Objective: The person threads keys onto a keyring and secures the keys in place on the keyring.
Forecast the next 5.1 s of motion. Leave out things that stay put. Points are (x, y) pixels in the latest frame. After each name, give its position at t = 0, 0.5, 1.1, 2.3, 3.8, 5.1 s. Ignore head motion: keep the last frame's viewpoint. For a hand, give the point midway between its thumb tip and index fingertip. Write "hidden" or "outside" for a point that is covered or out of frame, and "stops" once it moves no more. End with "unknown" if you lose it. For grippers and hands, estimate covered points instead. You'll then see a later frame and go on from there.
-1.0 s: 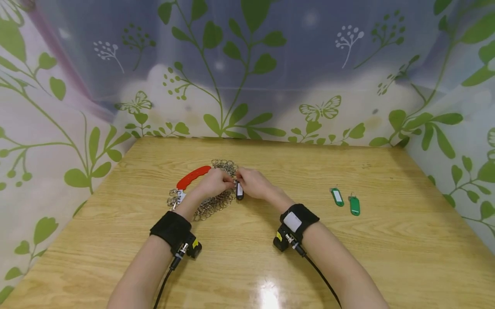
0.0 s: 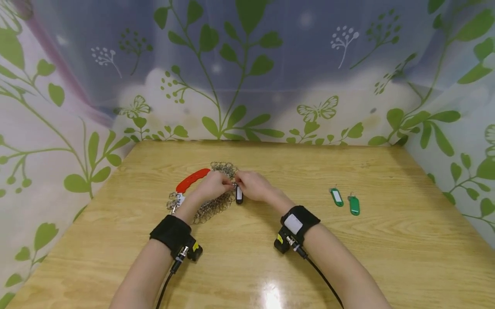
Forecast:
black key tag with white label: (239, 194) (239, 195) (238, 196) (241, 196) (242, 193) (252, 197)
right hand: (238, 182) (237, 182) (237, 183) (237, 183) (241, 182) (250, 191)

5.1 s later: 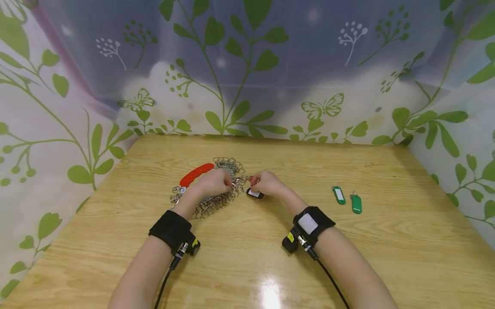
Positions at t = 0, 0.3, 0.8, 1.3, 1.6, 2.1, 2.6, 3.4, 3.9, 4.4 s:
green key tag with white label: (339, 195) (339, 195) (339, 195) (339, 195) (339, 195) (339, 195) (324, 184) (299, 165) (275, 176) (269, 180)
right hand: (252, 187) (254, 189) (254, 192) (258, 194) (288, 178) (332, 179) unknown

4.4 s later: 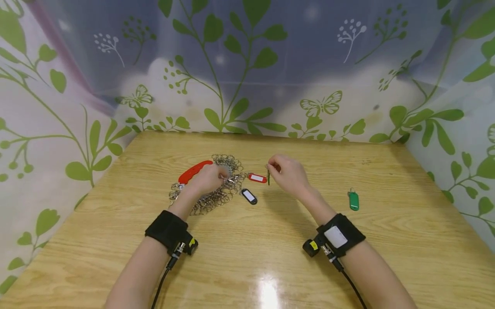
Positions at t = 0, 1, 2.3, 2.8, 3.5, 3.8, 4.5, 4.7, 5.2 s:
green key tag with white label: (268, 177) (263, 183) (254, 186) (252, 185) (242, 189) (239, 190) hidden hidden hidden
right hand: (267, 166) (260, 173) (252, 175) (249, 176) (238, 179) stops

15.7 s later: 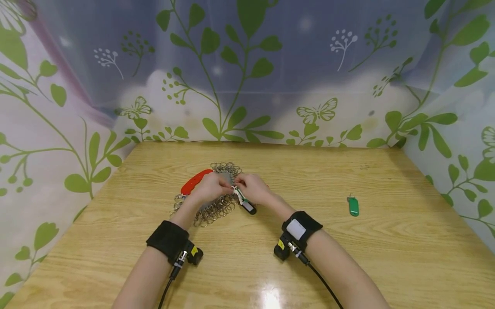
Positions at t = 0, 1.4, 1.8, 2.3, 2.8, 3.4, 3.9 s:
green key tag with white label: (240, 197) (240, 197) (240, 198) (242, 197) (245, 209) (234, 220) (234, 220)
left hand: (233, 191) (233, 191) (231, 190) (233, 190) (229, 196) (224, 204) (218, 214)
right hand: (236, 183) (237, 183) (236, 183) (236, 186) (239, 201) (241, 206) (289, 175)

